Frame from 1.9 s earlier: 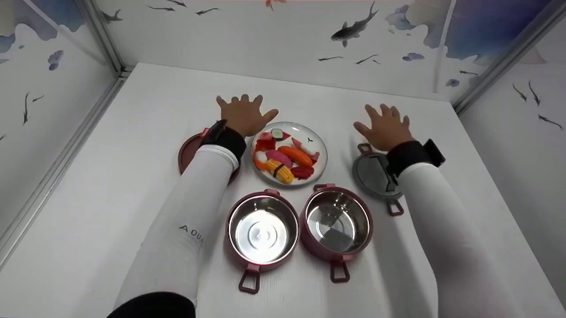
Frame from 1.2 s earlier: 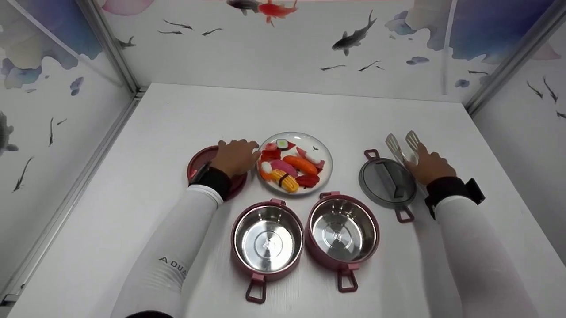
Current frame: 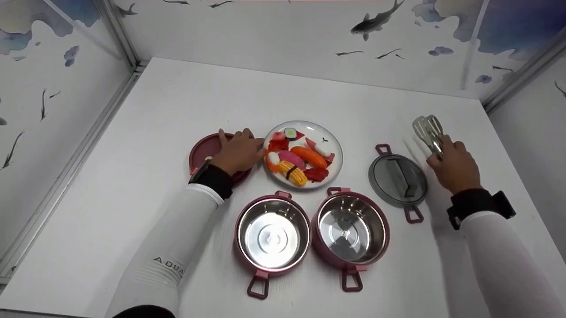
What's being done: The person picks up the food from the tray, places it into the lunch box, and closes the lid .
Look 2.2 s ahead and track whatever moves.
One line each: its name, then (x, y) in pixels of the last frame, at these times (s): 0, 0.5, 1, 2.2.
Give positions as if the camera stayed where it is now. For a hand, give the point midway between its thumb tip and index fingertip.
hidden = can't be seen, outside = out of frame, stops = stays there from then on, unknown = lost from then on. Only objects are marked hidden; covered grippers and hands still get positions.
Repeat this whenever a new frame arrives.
metal tongs: (434, 141) (372, 153) (347, 153) (349, 157)
right hand: (438, 149) (380, 157) (356, 159) (360, 163)

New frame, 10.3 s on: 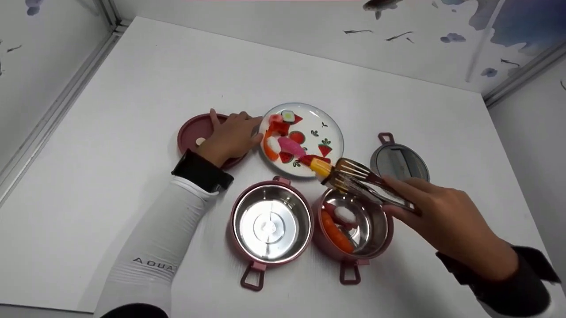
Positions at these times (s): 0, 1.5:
metal tongs: (370, 185) (356, 167)
yellow egg sushi: (329, 173) (354, 205)
right hand: (384, 197) (366, 175)

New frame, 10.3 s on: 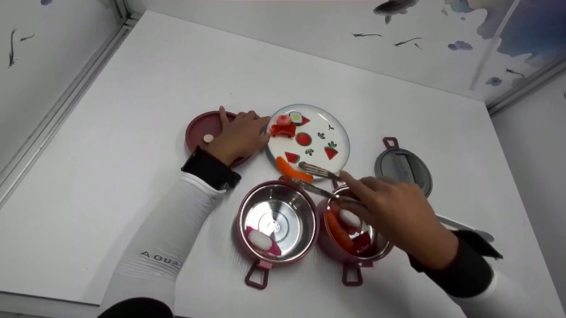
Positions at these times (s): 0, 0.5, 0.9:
metal tongs: (329, 184) (319, 212) (324, 198)
orange sushi with white rice: (293, 171) (283, 205) (271, 231)
right hand: (342, 194) (335, 218) (338, 205)

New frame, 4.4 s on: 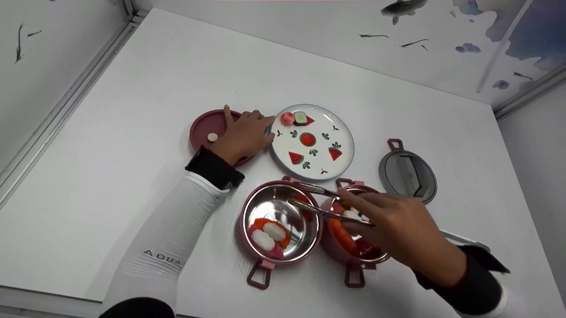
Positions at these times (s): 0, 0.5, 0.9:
metal tongs: (327, 202) (329, 200) (337, 167)
right hand: (343, 210) (344, 209) (348, 177)

